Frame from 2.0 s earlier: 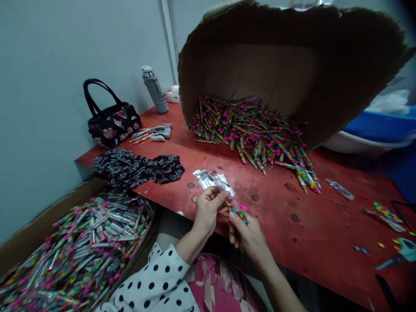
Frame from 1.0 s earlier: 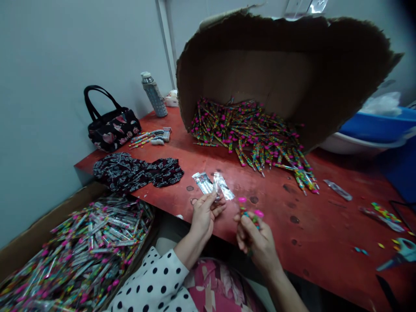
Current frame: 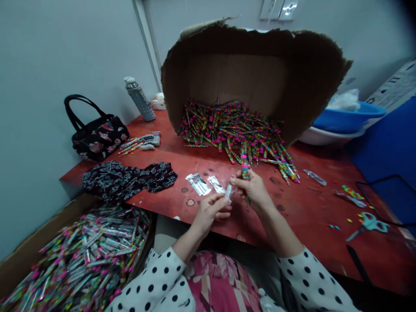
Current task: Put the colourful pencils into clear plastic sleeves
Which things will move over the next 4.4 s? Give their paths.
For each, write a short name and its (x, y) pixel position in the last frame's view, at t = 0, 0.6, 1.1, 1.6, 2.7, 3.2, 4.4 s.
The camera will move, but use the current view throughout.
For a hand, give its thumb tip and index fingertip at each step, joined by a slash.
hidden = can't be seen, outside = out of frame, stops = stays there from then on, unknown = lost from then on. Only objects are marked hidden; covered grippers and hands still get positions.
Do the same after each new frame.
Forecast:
colourful pencil with pink cap: (245, 175) (256, 164) (252, 168) (249, 183) (235, 205) (237, 202) (252, 190)
clear plastic sleeve: (229, 191) (238, 180) (237, 187) (226, 185) (223, 176) (221, 176) (236, 202)
left hand: (225, 199)/(226, 197) (228, 205)/(228, 202) (234, 200)/(237, 205) (228, 188)/(228, 191) (228, 183)/(229, 186) (230, 185)/(231, 188) (229, 202)/(230, 206)
right hand: (231, 179)/(239, 177) (243, 169)/(250, 167) (240, 174)/(247, 171) (240, 182)/(240, 184) (235, 209)/(235, 206) (238, 206)/(237, 205) (244, 191)/(239, 190)

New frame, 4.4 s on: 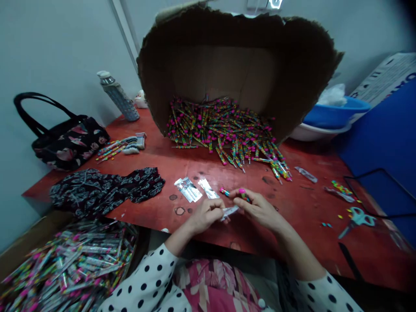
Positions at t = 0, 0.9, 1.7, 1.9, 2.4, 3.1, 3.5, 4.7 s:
colourful pencil with pink cap: (246, 198) (241, 209) (239, 232) (240, 220) (233, 194) (235, 228) (233, 222) (221, 211)
clear plastic sleeve: (229, 211) (220, 194) (211, 193) (209, 192) (221, 193) (208, 190) (213, 193) (212, 197)
left hand: (222, 211)/(223, 217) (223, 195)/(227, 199) (210, 189)/(212, 191) (213, 190)/(214, 192) (218, 194)/(222, 198) (211, 194)/(211, 195) (218, 197)/(219, 198) (217, 203)/(227, 206)
right hand: (237, 199)/(233, 196) (233, 196)/(229, 196) (237, 264)/(230, 230) (239, 232)/(235, 216) (226, 199)/(231, 193) (235, 233)/(233, 222) (233, 229)/(231, 218) (225, 220)/(230, 217)

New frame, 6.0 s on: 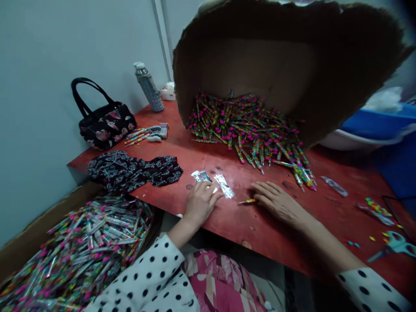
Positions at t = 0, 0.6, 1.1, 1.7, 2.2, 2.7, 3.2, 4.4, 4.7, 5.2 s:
colourful pencil with pink cap: (251, 201) (250, 185) (241, 189) (247, 200) (232, 203) (228, 202) (233, 201) (231, 189) (228, 192) (213, 189)
clear plastic sleeve: (224, 185) (225, 185) (224, 186) (223, 187) (214, 182) (214, 179) (215, 178) (229, 184) (225, 187) (213, 189)
left hand: (220, 194)/(219, 187) (229, 191)/(232, 188) unknown
right hand: (262, 203)/(252, 200) (240, 187)/(242, 187) (230, 191)/(236, 189) (252, 198)/(239, 190) (242, 215)/(239, 212) (237, 218)/(234, 215) (239, 216)/(237, 212) (240, 208)/(239, 207) (237, 214)/(238, 211) (227, 210)/(229, 205)

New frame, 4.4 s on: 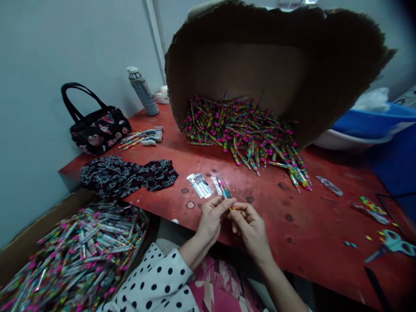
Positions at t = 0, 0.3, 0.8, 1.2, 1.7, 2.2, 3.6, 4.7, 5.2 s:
colourful pencil with pink cap: (226, 193) (223, 196) (207, 194) (132, 212) hidden hidden hidden hidden hidden
colourful pencil with pink cap: hidden hidden hidden hidden (234, 158) (233, 179) (232, 214) (236, 217) (248, 237)
clear plastic sleeve: (224, 188) (220, 191) (207, 194) (132, 212) hidden hidden hidden hidden hidden
clear plastic sleeve: (216, 185) (216, 185) (216, 185) (216, 185) (216, 185) (219, 187) (214, 188) (223, 194) (237, 210)
left hand: (231, 202)/(234, 202) (229, 201)/(227, 200) (212, 204)/(210, 205) (138, 219)/(137, 219) (189, 206)/(187, 198) (222, 194)/(222, 193) (215, 183)/(217, 188) (229, 196)/(227, 196) (245, 209)/(241, 211)
right hand: (235, 212)/(235, 211) (232, 219)/(234, 215) (222, 215)/(225, 210) (234, 167)/(233, 166) (237, 162)/(237, 160) (225, 182)/(231, 186) (232, 220)/(226, 213) (235, 217)/(230, 218) (250, 234)/(241, 237)

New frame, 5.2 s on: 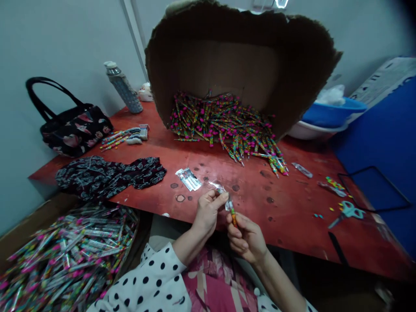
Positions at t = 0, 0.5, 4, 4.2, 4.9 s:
colourful pencil with pink cap: (234, 218) (268, 250) (316, 305) (308, 287) (289, 277)
clear plastic sleeve: (222, 194) (259, 223) (226, 182) stops
left hand: (229, 194)/(226, 196) (270, 226)/(264, 227) (331, 303)/(317, 288) (312, 279)/(307, 268) (280, 236)/(280, 238)
right hand: (235, 215)/(228, 220) (272, 254)/(259, 252) (306, 301)/(289, 288) (308, 284)/(294, 290) (299, 273)/(306, 250)

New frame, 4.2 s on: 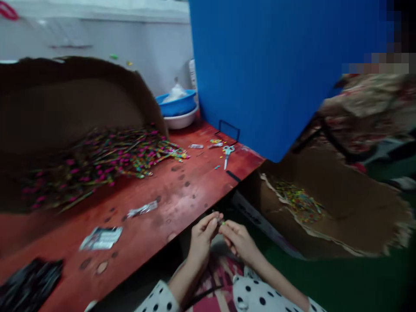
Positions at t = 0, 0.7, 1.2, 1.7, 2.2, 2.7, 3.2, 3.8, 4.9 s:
colourful pencil with pink cap: (222, 224) (201, 235) (150, 201) (140, 217) (134, 215) (146, 239) (145, 238) (137, 244) (101, 257)
clear plastic sleeve: (142, 210) (142, 210) (141, 214) (126, 228) (131, 228) (123, 230) (120, 228) (106, 237) (102, 250)
left hand: (215, 219)/(218, 213) (185, 215)/(188, 215) (137, 238)/(145, 236) (124, 232)/(136, 229) (129, 236)/(137, 237) (117, 234)/(125, 238) (118, 235)/(129, 236) (111, 241)/(121, 238) (103, 256)/(116, 253)
right hand: (220, 223)/(221, 234) (206, 225)/(199, 208) (147, 209)/(154, 206) (134, 232)/(144, 227) (124, 225)/(132, 225) (150, 243)/(144, 237) (148, 243)/(144, 235) (141, 248)/(146, 243) (116, 269)/(127, 259)

